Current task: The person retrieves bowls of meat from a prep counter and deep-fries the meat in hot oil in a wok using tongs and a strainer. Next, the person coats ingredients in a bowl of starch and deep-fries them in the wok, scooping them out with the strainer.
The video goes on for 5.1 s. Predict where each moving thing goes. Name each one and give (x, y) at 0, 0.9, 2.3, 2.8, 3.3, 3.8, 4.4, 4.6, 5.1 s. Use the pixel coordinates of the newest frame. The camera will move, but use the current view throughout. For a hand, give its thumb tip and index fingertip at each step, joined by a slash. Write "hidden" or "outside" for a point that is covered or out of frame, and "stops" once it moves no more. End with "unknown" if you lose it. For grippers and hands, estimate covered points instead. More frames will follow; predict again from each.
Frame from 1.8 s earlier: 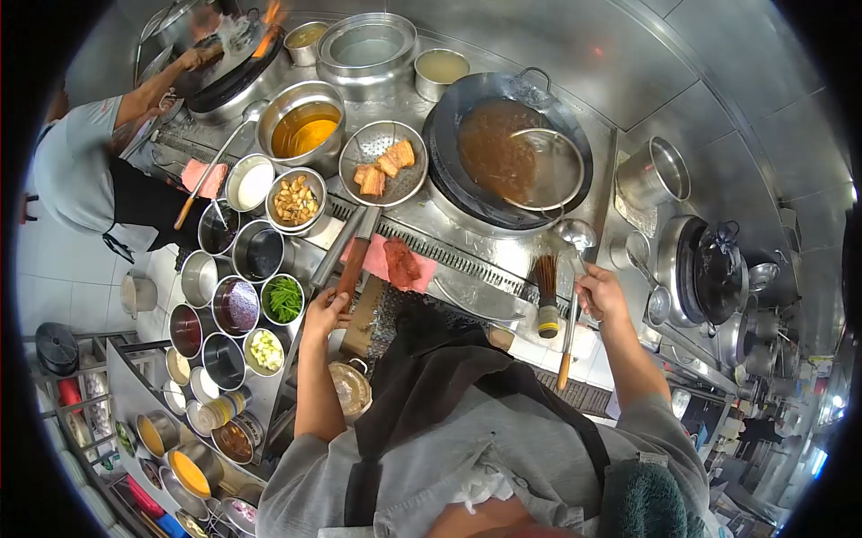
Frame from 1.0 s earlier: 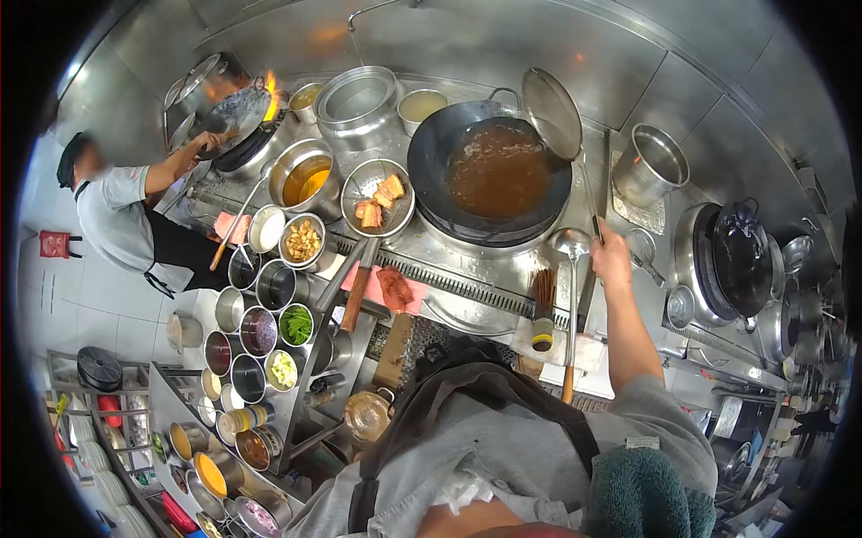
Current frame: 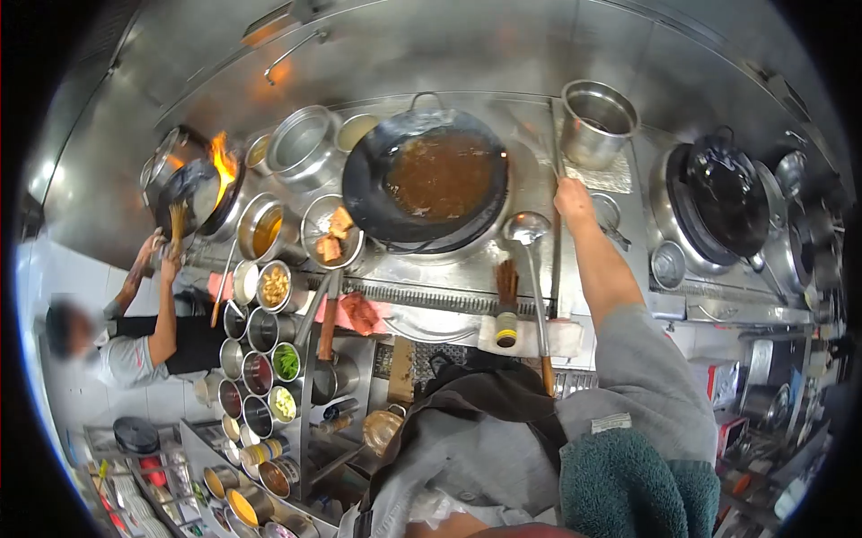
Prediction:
wire-handled mesh skimmer: (533, 145) (596, 91) stops
steel bowl of starch: hidden hidden outside (350, 492) (284, 418) (265, 351) (319, 322) (337, 304) (333, 307)
metal tongs: (614, 234) (598, 224) (323, 302) (256, 246) (262, 241) (285, 280) (341, 304) (391, 215) (412, 163)
starch-coated meat piece: hidden hidden hidden hidden hidden hidden (303, 296) (348, 217) (397, 165)
left hand: (387, 448)/(391, 447) (395, 439)/(396, 443) outside (362, 511)/(360, 517) (286, 442)/(282, 446) (263, 373)/(258, 376) (307, 339)/(299, 339) (321, 325)/(314, 313) (320, 332)/(313, 333)
right hand: (565, 187)/(560, 180) (611, 233)/(615, 232) (349, 315)/(355, 312) (255, 235)/(261, 234) (274, 241)/(278, 233) (298, 298)/(307, 285) (366, 324)/(375, 306) (415, 234)/(424, 223) (430, 162)/(434, 158)

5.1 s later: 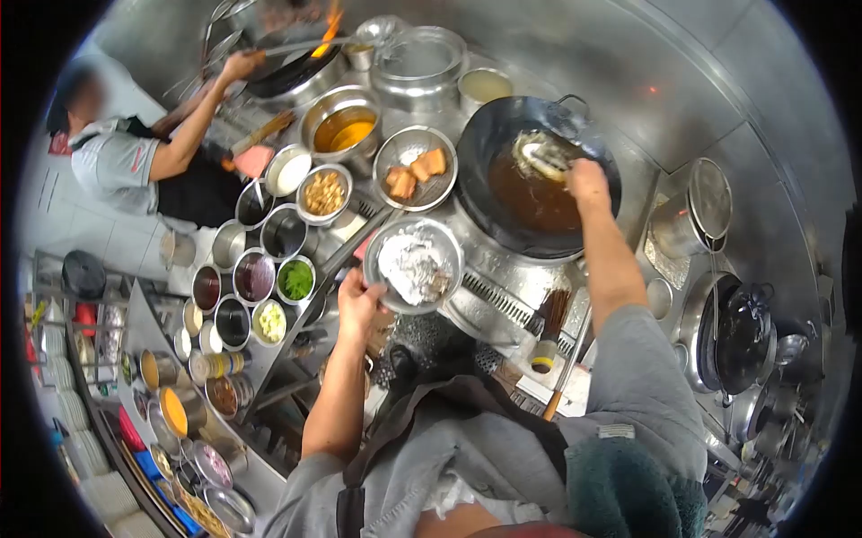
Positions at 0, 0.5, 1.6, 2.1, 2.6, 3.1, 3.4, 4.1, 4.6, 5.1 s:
steel bowl of starch: (414, 264) (389, 287) (379, 291) (362, 312) (369, 318) (401, 299) (384, 295) (377, 325) (394, 307) (374, 313)
metal tongs: (551, 161) (419, 312) (585, 191) (417, 365) (400, 350) (536, 219) (529, 209) (397, 357) (498, 266) (577, 206)
starch-coated meat piece: (537, 153) (517, 160) (517, 160) (517, 160) (517, 160) (517, 160) (517, 160) hidden hidden hidden
starch-coated meat piece: hidden (394, 270) (560, 191) (571, 183) (571, 183) (571, 183) (571, 183) hidden hidden hidden
starch-coated meat piece: hidden hidden hidden hidden (353, 314) (509, 201) (509, 204) hidden hidden hidden
starch-coated meat piece: hidden hidden hidden hidden hidden hidden hidden (367, 339) (454, 225) (556, 198)
left hand: (384, 284)/(375, 281) (361, 304)/(351, 307) (353, 312)/(341, 312) (339, 328)/(330, 326) (345, 329)/(334, 330) (376, 314)/(362, 314) (361, 314)/(348, 314) (351, 335)/(339, 338) (369, 321)/(355, 320) (349, 336)/(340, 334)
right hand: (574, 175)/(577, 172) (459, 334)/(472, 314) (595, 214)/(602, 217) (465, 393)/(479, 374) (441, 376)/(446, 359) (563, 246)/(567, 240) (552, 224)/(558, 219) (436, 381)/(443, 366) (532, 309)/(543, 295) (595, 231)/(601, 230)

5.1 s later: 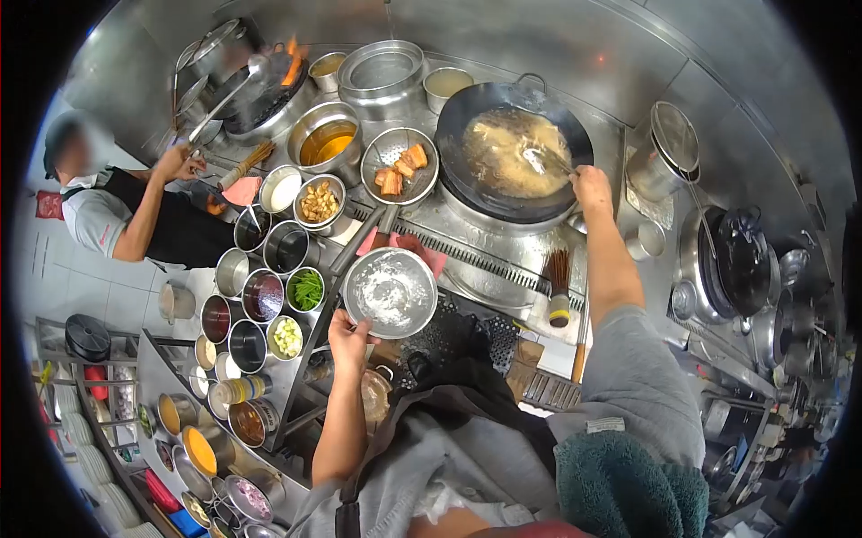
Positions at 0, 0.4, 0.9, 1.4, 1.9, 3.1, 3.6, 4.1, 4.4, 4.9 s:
wire-handled mesh skimmer: (675, 137) (675, 137) (675, 137) (675, 125) (562, 111) (514, 143) stops
steel bowl of starch: (389, 292) (383, 307) (434, 323) (458, 342) (387, 423) (391, 461) (388, 463) outside outside outside
metal tongs: (554, 160) (662, 263) stops
left hand: (369, 319)/(360, 319) (363, 337)/(352, 340) (423, 356)/(412, 357) (448, 376)/(437, 376) (394, 456)/(389, 462) (395, 485)/(388, 488) (390, 488)/(384, 492) outside outside (355, 273)/(365, 278)
right hand: (575, 179)/(580, 178) (666, 283)/(670, 286) (704, 239)/(716, 231) (677, 220)/(680, 220) (609, 220)/(609, 202) (515, 338)/(525, 333) (517, 347)/(530, 341) (465, 390)/(473, 378) (462, 369)/(470, 359) (467, 336)/(480, 333)

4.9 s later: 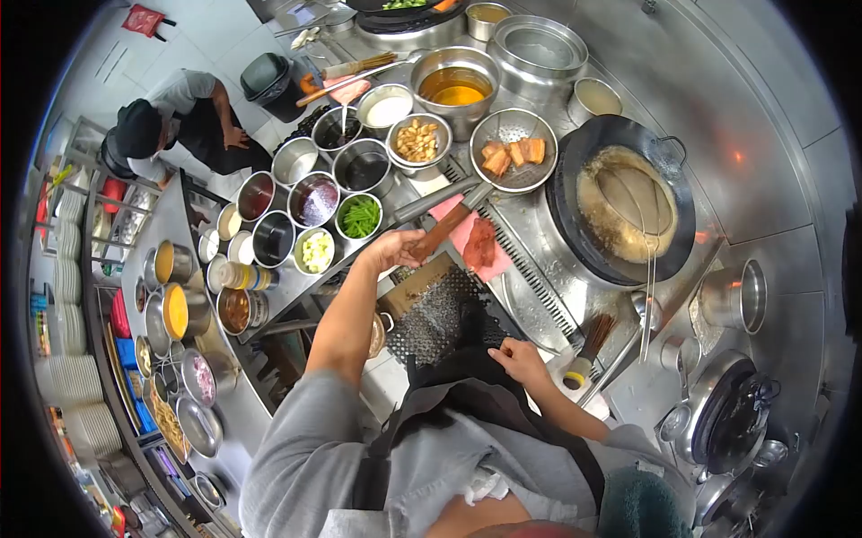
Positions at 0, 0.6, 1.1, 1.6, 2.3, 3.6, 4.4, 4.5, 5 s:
wooden-handled strainer: (513, 151) (481, 170) (223, 377) (179, 476) (178, 468) (502, 188) (727, 399) (738, 410) (749, 441)
fried pork belly chunks: (513, 155) (478, 179) (225, 388) (183, 453) (202, 429) stops
left hand: (419, 232)/(425, 240) (419, 337)/(424, 318) (303, 512)/(298, 494) (250, 502)/(246, 500) (268, 510)/(262, 503) (445, 359)/(448, 342) (588, 502)/(597, 483) (624, 502)/(631, 483) (703, 484)/(702, 477)
right hand: (490, 353)/(503, 357) (465, 367)/(481, 365) (438, 408)/(452, 404) (432, 405)/(447, 404) (470, 390)/(482, 385) (521, 407)/(529, 407) (591, 490)/(592, 490) (649, 493)/(651, 492) (707, 473)/(708, 475)

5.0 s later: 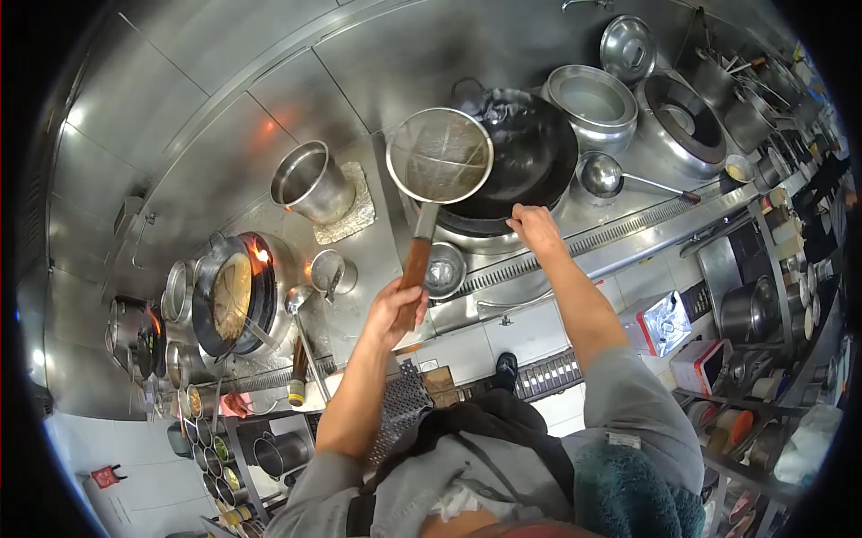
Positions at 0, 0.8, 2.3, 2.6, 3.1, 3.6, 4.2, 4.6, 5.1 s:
wooden-handled strainer: (439, 156) (492, 152) stops
left hand: (416, 289)/(419, 283) (427, 420)/(428, 408) outside outside outside outside outside stops
right hand: (511, 223)/(518, 220) (542, 391)/(544, 391) unknown

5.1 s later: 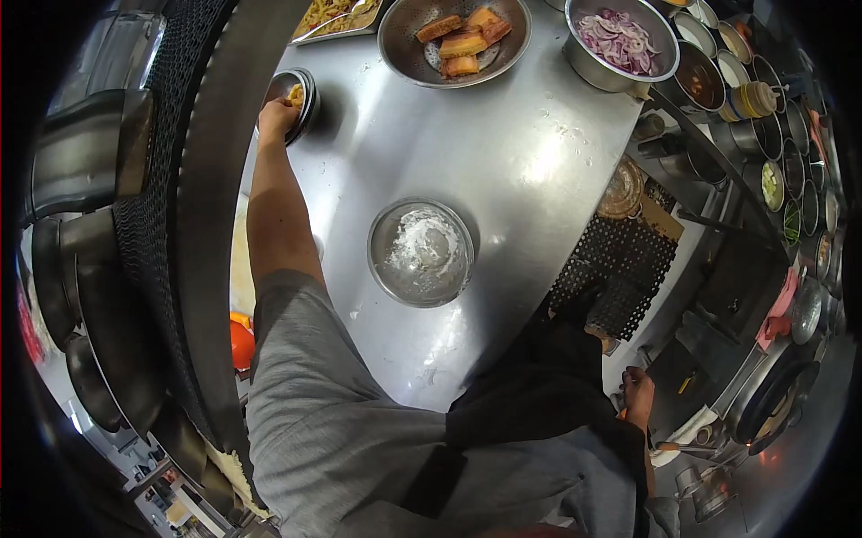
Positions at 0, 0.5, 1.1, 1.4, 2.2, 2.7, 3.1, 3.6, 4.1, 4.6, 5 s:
small golden fried morsel: hidden (277, 93) (276, 105) hidden hidden hidden (452, 513) outside hidden hidden hidden
left hand: (294, 110)/(289, 106) (277, 102)/(275, 105) (270, 104)/(274, 105) (250, 135)/(254, 134) (481, 474)/(478, 468) (510, 471)/(512, 468) (455, 516)/(458, 514) outside outside outside outside
right hand: (627, 373)/(630, 369) (626, 371)/(628, 367) (626, 372)/(628, 368) (630, 363)/(632, 361) (619, 290)/(621, 285) (527, 361)/(527, 354) (404, 483)/(403, 478) (386, 464)/(386, 460) (390, 452)/(389, 447) (381, 454)/(380, 449) (390, 481)/(390, 477)

